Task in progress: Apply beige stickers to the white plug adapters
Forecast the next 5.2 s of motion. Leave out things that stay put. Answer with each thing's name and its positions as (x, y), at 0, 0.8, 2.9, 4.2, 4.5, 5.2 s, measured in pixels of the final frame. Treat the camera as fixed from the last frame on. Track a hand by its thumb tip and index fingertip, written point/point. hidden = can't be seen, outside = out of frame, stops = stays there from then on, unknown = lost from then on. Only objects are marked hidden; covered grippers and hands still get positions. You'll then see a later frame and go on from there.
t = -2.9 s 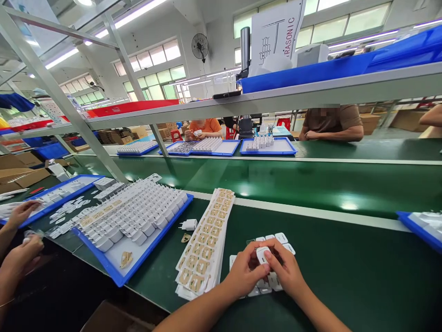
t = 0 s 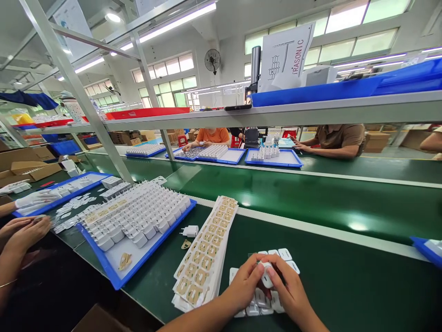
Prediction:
white plug adapter: (267, 275) (267, 273) (200, 202) (203, 207) stops
white plug adapter: (191, 231) (191, 231) (191, 231) (191, 231) (191, 229) (199, 224)
small clear sheet of white faceplates: (282, 257) (282, 257) (282, 257) (282, 257) (282, 257) (260, 260)
left hand: (265, 266)/(273, 265) (266, 267)/(273, 264) (202, 197)/(202, 198) (200, 212)/(199, 209) (196, 238)/(197, 225) (202, 232)/(200, 219)
right hand: (268, 268)/(260, 263) (269, 261)/(262, 267) (256, 276)/(247, 263) unknown

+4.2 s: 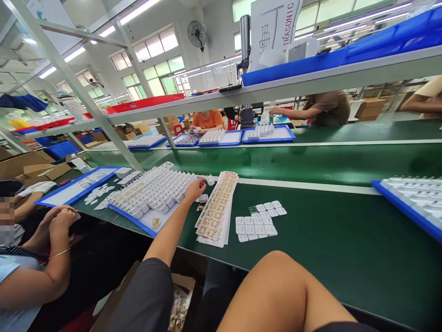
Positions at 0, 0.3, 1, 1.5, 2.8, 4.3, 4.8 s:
white plug adapter: (202, 198) (203, 197) (208, 191) (254, 203) (191, 236) (207, 252) (208, 253)
small clear sheet of white faceplates: (269, 210) (269, 210) (259, 211) (269, 207) stops
left hand: (208, 183)/(207, 182) (208, 202)/(207, 194) (212, 195)/(209, 187) (258, 207)/(255, 195) (196, 235)/(194, 230) (211, 253)/(212, 244) (211, 254)/(212, 246)

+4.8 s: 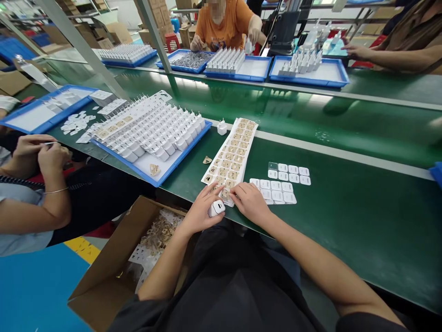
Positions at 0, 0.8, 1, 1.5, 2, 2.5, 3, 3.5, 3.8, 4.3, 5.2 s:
white plug adapter: (217, 208) (240, 187) (277, 166) (291, 173) (296, 172) (294, 175) (293, 175) (293, 175) (294, 175) (293, 175) (289, 174)
beige sticker: hidden (262, 193) (292, 186) (299, 183) (302, 181) (302, 177) (301, 177) (301, 177) (300, 177) (298, 178) (295, 176)
left hand: (222, 213)/(224, 206) (252, 192)/(251, 180) (280, 176)/(282, 154) (294, 182)/(294, 166) (293, 181)/(299, 165) (297, 184)/(300, 169) (297, 185)/(302, 170) (297, 185)/(301, 170) (297, 185)/(301, 170) (296, 185)/(301, 171) (294, 182)/(296, 169)
right hand: (230, 194)/(231, 197) (269, 189)/(272, 186) (300, 184)/(298, 176) (311, 180)/(306, 175) (312, 178)/(310, 173) (313, 177)/(313, 171) (311, 177)/(313, 171) (308, 177)/(311, 171) (307, 177)/(311, 170) (305, 178)/(307, 172) (299, 179)/(293, 170)

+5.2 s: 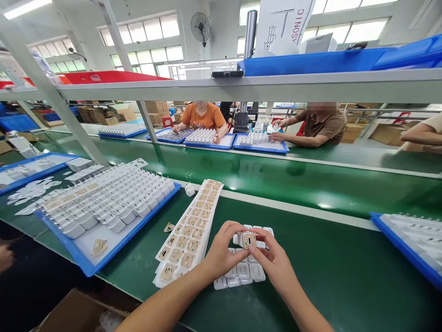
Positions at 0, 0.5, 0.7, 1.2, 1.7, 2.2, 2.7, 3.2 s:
white plug adapter: (242, 239) (244, 239) (248, 243) (246, 244) (250, 249) (250, 250) (247, 242) (251, 251)
beige sticker: (249, 241) (249, 240) (251, 244) (250, 245) (255, 249) (254, 250) (248, 243) (251, 253)
left hand: (249, 249)/(248, 233) (250, 250)/(250, 233) (249, 251)/(252, 236) (254, 256)/(251, 237) (256, 258)/(256, 243) (255, 259)/(255, 242) (251, 252)/(249, 238) (253, 257)/(253, 243)

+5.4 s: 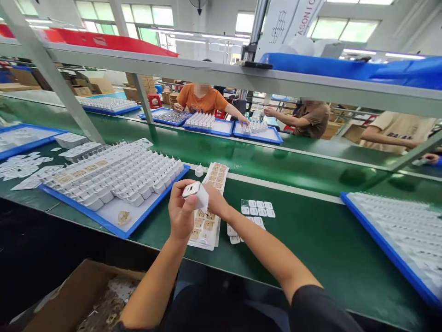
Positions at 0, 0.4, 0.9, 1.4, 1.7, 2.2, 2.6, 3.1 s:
white plug adapter: (195, 195) (230, 192) (240, 199) (240, 199) (239, 198) stops
left hand: (190, 194)/(190, 185) (233, 189)/(231, 185) (251, 204)/(244, 198) (252, 203)/(243, 197) (250, 203)/(241, 196) (249, 206)/(242, 197) (246, 206)/(240, 197) (246, 202)/(239, 197)
right hand: (204, 197)/(200, 195) (251, 212)/(250, 205) (255, 204)/(255, 198) (251, 208)/(250, 204) (250, 210)/(249, 206) (251, 210)/(250, 208) (255, 211)/(253, 212) (258, 213)/(256, 214)

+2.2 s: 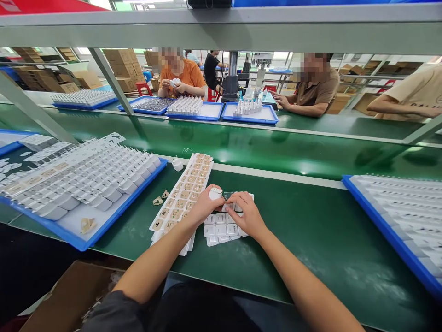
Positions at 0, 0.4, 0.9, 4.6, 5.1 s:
white plug adapter: (215, 194) (215, 194) (213, 193) (233, 183) (234, 192)
white faceplate with slot: hidden hidden (227, 207) (240, 192) (244, 191)
left hand: (227, 202)/(221, 191) (224, 202)/(220, 191) (223, 197)/(218, 191) (239, 187)/(231, 174) (241, 199)/(239, 187)
right hand: (229, 206)/(227, 204) (232, 208)/(230, 209) (233, 211)/(231, 213) (239, 198)/(240, 189) (244, 197)/(243, 188)

